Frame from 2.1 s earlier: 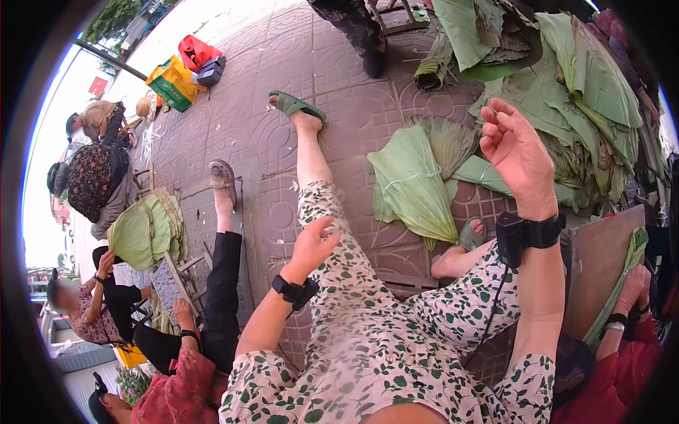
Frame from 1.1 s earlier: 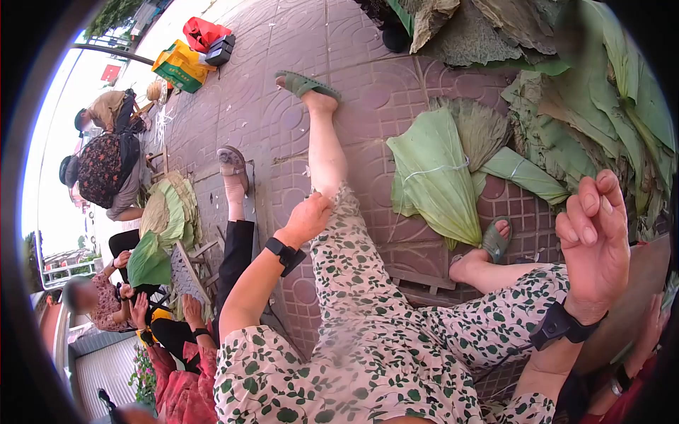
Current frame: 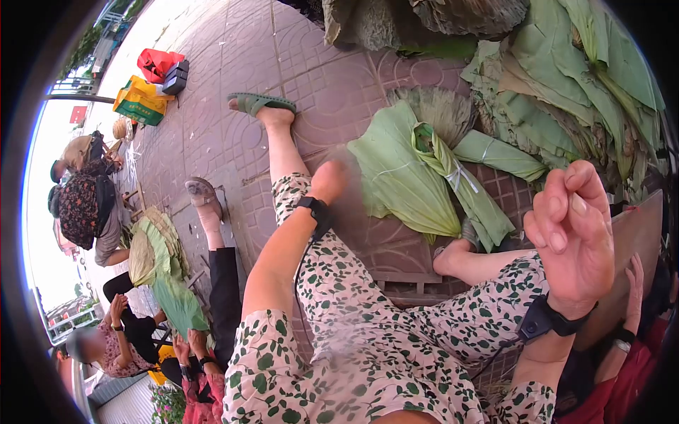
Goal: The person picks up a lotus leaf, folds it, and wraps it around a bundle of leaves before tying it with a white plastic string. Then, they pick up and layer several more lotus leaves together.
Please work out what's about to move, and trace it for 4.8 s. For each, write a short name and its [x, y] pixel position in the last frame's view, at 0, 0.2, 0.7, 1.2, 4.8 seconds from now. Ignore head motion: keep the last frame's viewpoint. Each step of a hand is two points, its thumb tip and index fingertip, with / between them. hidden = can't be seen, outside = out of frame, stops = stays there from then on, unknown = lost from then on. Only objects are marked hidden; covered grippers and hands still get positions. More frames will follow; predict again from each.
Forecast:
large folded green lotus leaf: [398, 170] [398, 170] [402, 174] [386, 201] [485, 166]
left hand: [349, 171]/[342, 170] [402, 206]/[389, 217] [419, 210]/[416, 205] [388, 213]/[384, 187] unknown
right hand: [582, 201]/[568, 175] [582, 204]/[576, 182] [576, 197]/[563, 172] [458, 242]/[457, 183] [579, 166]/[565, 150]

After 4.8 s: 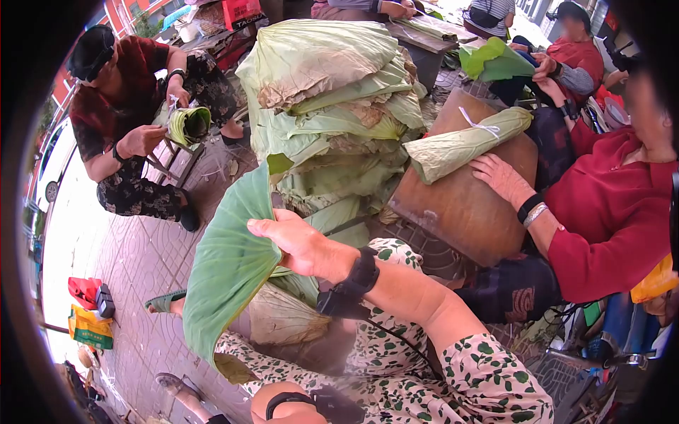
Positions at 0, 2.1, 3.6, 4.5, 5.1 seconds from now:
large folded green lotus leaf: [228, 265] [230, 290] hidden [196, 255] [380, 10]
right hand: [249, 222]/[239, 223] [236, 255]/[225, 254] unknown

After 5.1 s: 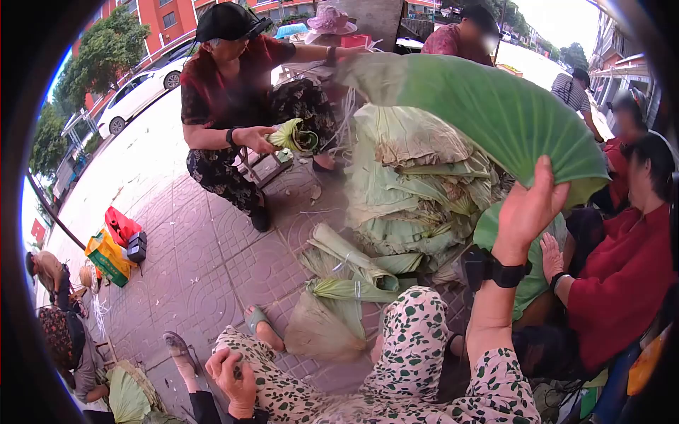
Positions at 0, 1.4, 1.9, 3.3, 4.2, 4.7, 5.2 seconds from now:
large folded green lotus leaf: [488, 117] [407, 114] stops
rolled lotus leaf bundle: [350, 289] [350, 289] [340, 288] [348, 265] [274, 222] [313, 195] [297, 201]
white plastic string: [358, 289] [358, 289] [347, 286] [351, 275] [289, 232] [314, 228] [302, 232]
left hand: [244, 367]/[237, 359] [295, 304]/[296, 287] [300, 305]/[302, 291] [284, 297]/[287, 286] [266, 242]/[274, 232] [295, 254]/[273, 223] [290, 251]/[283, 239]
right hand: [541, 159]/[553, 145] [359, 231]/[352, 203] [346, 264]/[341, 253] [341, 269]/[340, 260] [297, 239]/[294, 220] [285, 238]/[286, 233] [295, 228]/[298, 224]

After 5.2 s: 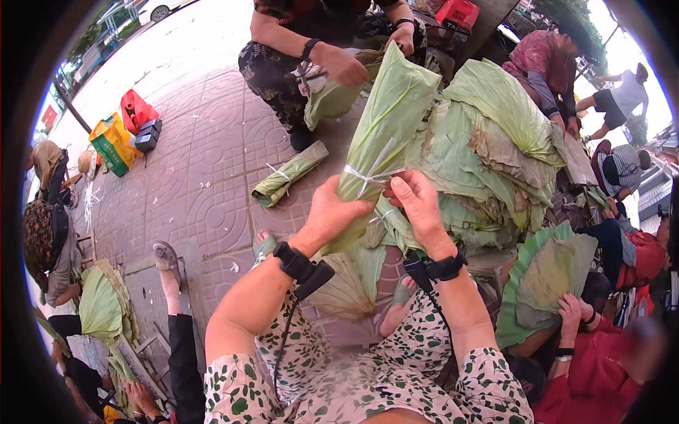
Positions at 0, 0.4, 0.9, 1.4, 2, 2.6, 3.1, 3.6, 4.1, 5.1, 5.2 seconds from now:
rolled lotus leaf bundle: [380, 143] [394, 142] [392, 145] [393, 156] [405, 165] [398, 177] [393, 162] [389, 161] [383, 160] [388, 157] [385, 152]
white plastic string: [368, 178] [377, 183] [380, 178] [381, 184] [378, 188] [385, 190] [382, 189] [381, 189] [372, 201] [361, 196] [353, 191]
left hand: [371, 205]/[360, 184] [373, 207]/[361, 182] [374, 205]/[363, 185] [367, 209]/[356, 187] [370, 213]/[361, 197] [359, 218]/[356, 197] [362, 212]/[354, 190] [362, 212]/[354, 191] [367, 206]/[357, 193] stops
right hand: [393, 183]/[389, 176] [404, 174]/[400, 187] [416, 168]/[413, 179] [421, 168]/[418, 167] [386, 191]/[392, 185] [457, 161]/[456, 162] [412, 178]/[410, 171] [390, 191]/[393, 182] [379, 201]/[379, 183] [383, 194]/[385, 188] [389, 187]/[389, 183]

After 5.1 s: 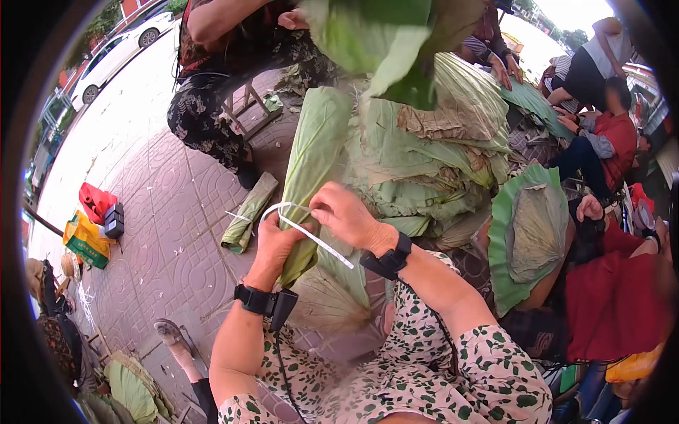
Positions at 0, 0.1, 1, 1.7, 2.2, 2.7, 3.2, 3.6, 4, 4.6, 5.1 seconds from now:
rolled lotus leaf bundle: [310, 175] [306, 172] [277, 188] [301, 179] [313, 176] stops
white plastic string: [297, 223] [289, 220] [356, 219] [336, 226] [335, 224] [334, 226] stops
left hand: [310, 225]/[301, 212] [307, 225]/[299, 212] [286, 218]/[280, 209] [306, 227]/[294, 212] [314, 231]/[301, 211] stops
right hand: [317, 213]/[317, 206] [319, 205]/[319, 201] [380, 216]/[380, 214] [354, 182]/[354, 169] [346, 181]/[346, 171] [332, 178]/[333, 166] [331, 180]/[328, 170] [329, 183]/[327, 172] [327, 186]/[325, 178] [328, 192]/[326, 180] [330, 192]/[327, 182]

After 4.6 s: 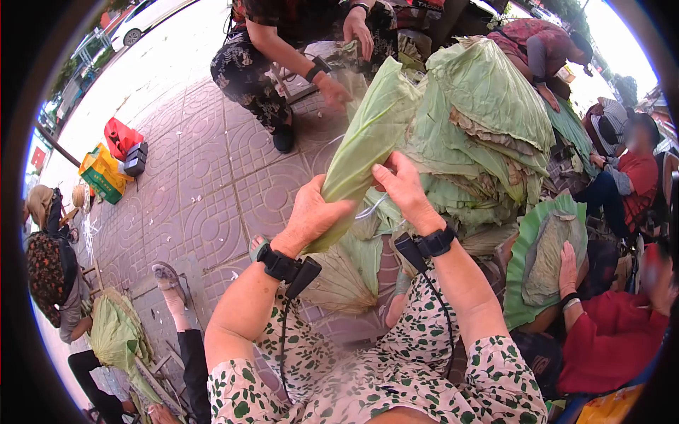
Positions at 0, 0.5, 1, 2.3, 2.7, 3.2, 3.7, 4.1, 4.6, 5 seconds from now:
rolled lotus leaf bundle: [363, 148] [364, 150] [365, 150] [366, 149] [369, 148] [364, 156] [364, 163] stops
left hand: [354, 204]/[343, 182] [355, 202]/[345, 184] [356, 204]/[345, 184] [355, 194]/[342, 174] [369, 202]/[348, 169] [360, 195]/[353, 177] [366, 197]/[355, 182] [364, 199]/[355, 185] unknown

